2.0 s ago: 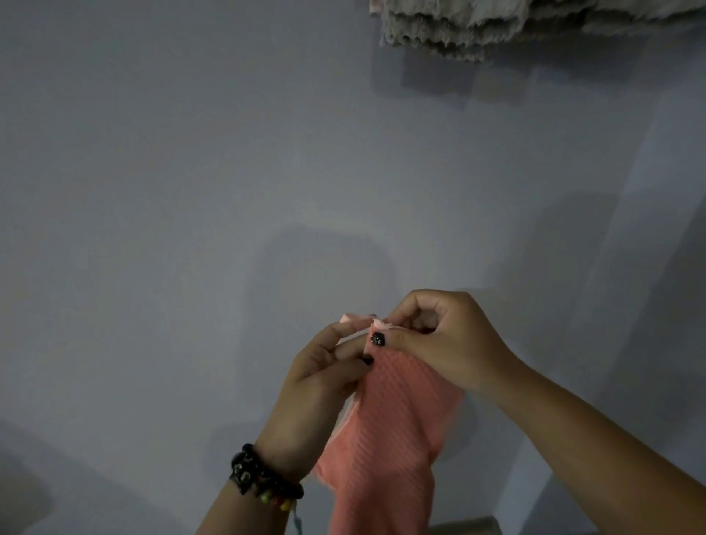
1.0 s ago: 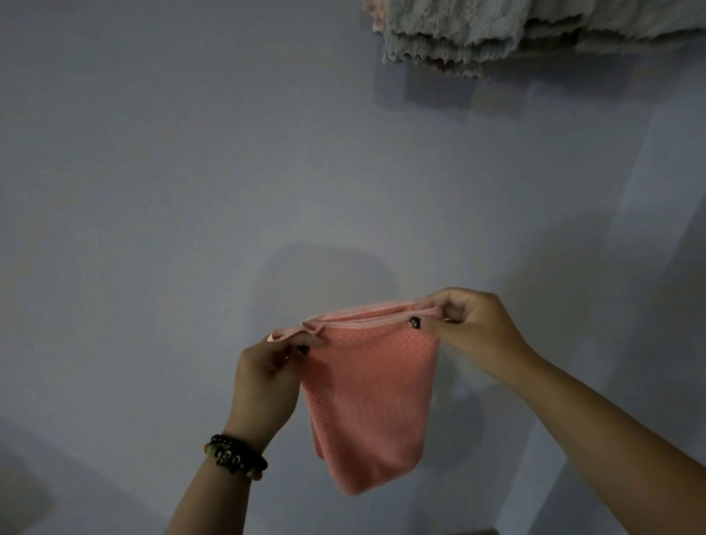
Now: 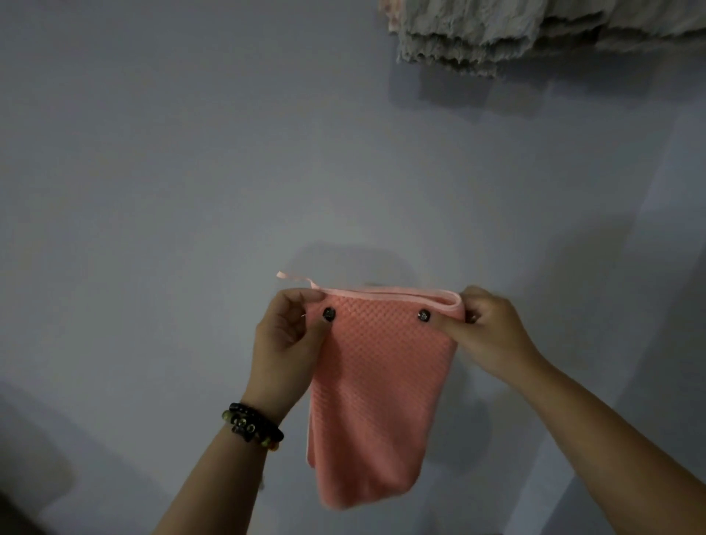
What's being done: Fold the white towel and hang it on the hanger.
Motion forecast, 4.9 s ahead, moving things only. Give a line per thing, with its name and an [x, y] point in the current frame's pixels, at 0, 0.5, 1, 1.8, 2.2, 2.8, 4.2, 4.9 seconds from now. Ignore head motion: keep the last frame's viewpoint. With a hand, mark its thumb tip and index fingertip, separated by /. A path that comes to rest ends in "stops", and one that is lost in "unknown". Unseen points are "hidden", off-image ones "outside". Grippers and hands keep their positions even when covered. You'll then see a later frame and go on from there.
pink towel: [377, 392] [400, 280] [335, 78] [340, 6] [419, 9] outside outside outside
left hand: [327, 313]/[325, 299] [320, 180]/[312, 186] outside outside outside outside [284, 13]/outside [336, 36]/[326, 22]
right hand: [420, 316]/[440, 326] [465, 180]/[448, 197] outside outside outside outside outside [435, 4]/[423, 24]

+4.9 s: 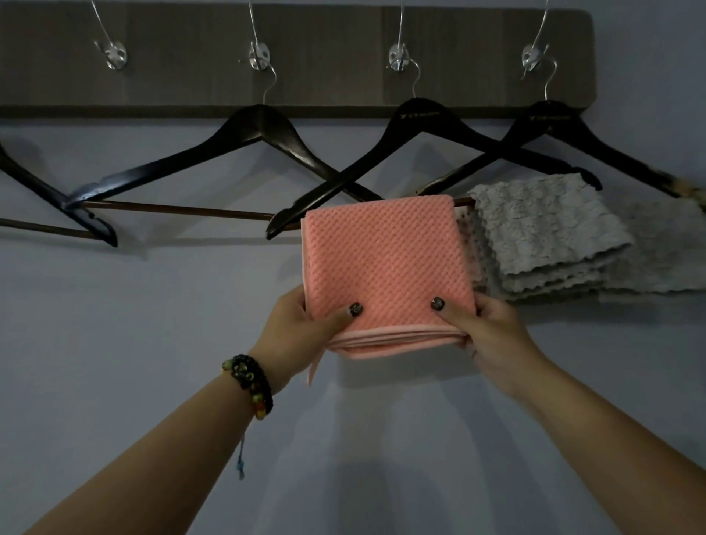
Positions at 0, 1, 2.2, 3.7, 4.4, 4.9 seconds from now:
pink towel: [386, 274] [362, 265] [326, 279] stops
black wooden hanger: [260, 124] [260, 124] [239, 131] [197, 44] [215, 104] [238, 118]
left hand: [355, 309]/[346, 292] [340, 325]/[345, 305] [143, 204]/[151, 212] [95, 140]/[121, 150] [140, 195]/[158, 206] [110, 225]/[122, 233]
right hand: [441, 305]/[429, 295] [348, 294]/[339, 250] [283, 163]/[294, 135] [268, 81]/[277, 68] [296, 125]/[300, 117] [300, 135]/[308, 112]

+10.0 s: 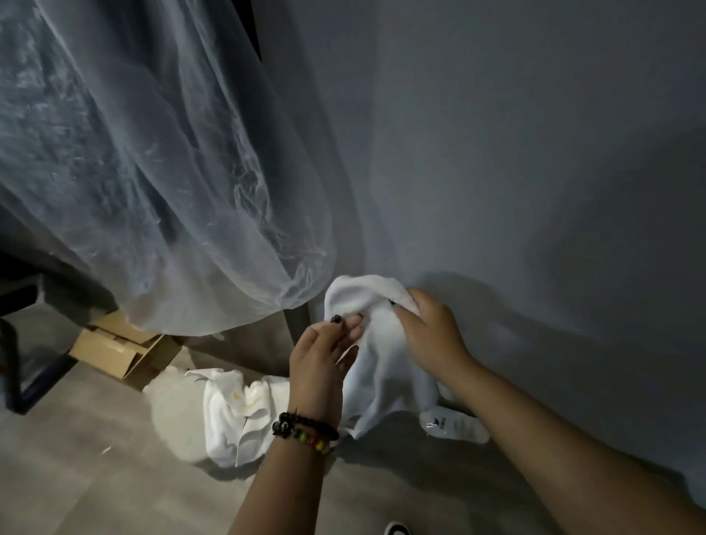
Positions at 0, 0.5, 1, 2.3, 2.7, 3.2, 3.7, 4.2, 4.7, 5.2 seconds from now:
white towel: [377, 353] [364, 452] outside outside outside outside outside outside outside outside
left hand: [340, 325]/[349, 321] [289, 433]/[284, 386] outside outside outside unknown
right hand: [396, 301]/[390, 312] [400, 278]/[411, 333] outside unknown

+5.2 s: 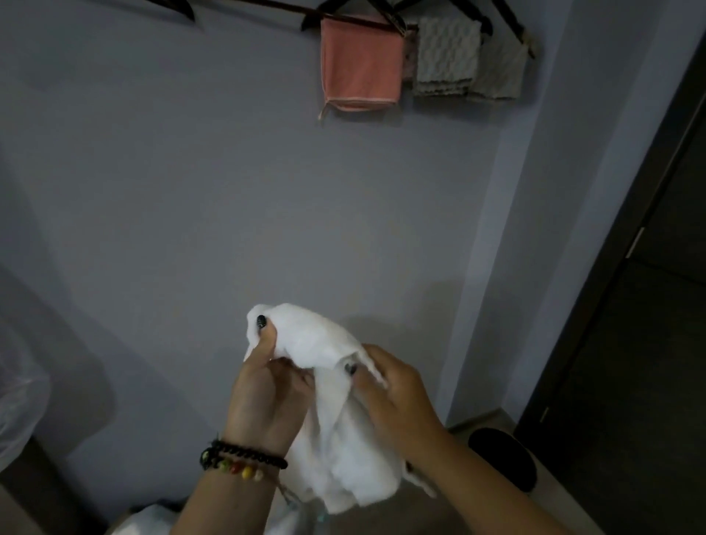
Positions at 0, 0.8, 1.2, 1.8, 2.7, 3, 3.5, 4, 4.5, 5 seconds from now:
white towel: [336, 414] [337, 388] [349, 430] [373, 420] [326, 415] [327, 460] outside [289, 513] [270, 474] [358, 381]
left hand: [270, 320]/[301, 311] [301, 394]/[307, 404] [248, 322]/[258, 344] [332, 309]/[339, 318] [231, 298]/[240, 298] [292, 351]/[301, 364] [315, 408]/[324, 404] [248, 419]/[267, 436] [259, 411]/[261, 435] [321, 361]/[331, 370]
right hand: [349, 369]/[336, 356] [367, 283]/[377, 297] [412, 286]/[436, 311] [400, 328]/[405, 318] [406, 278]/[397, 271] [388, 366]/[372, 361] [329, 451]/[326, 449] [325, 415]/[316, 397] [290, 403]/[309, 430] [378, 317]/[389, 330]

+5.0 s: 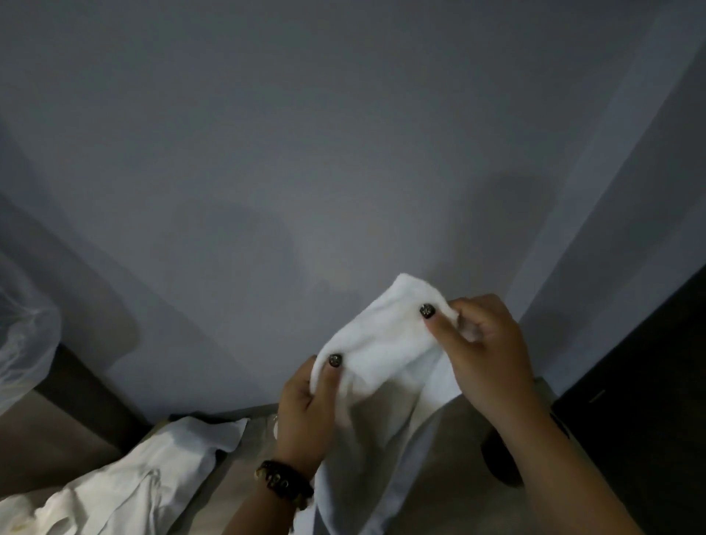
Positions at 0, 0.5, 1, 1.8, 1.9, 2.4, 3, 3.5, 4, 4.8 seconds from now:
white towel: [381, 397] [459, 385] [417, 346] [422, 315] [419, 326] [397, 324] [413, 280] [419, 349] [398, 321] [405, 349]
left hand: [333, 358]/[347, 367] [391, 273]/[394, 302] [385, 263]/[381, 285] [347, 286]/[344, 313] [361, 272]/[356, 303] [382, 239]/[383, 267] [364, 284]/[364, 309] [428, 242]/[428, 269] [370, 274]/[367, 288] [437, 253]/[418, 281]
right hand: [422, 310]/[437, 332] [445, 366]/[437, 290] [406, 279]/[427, 297] [462, 247]/[475, 257] [441, 280]/[465, 245] [392, 277]/[420, 294] [448, 209]/[472, 232] [396, 328]/[410, 259] [411, 253]/[432, 271] [382, 336]/[390, 249]

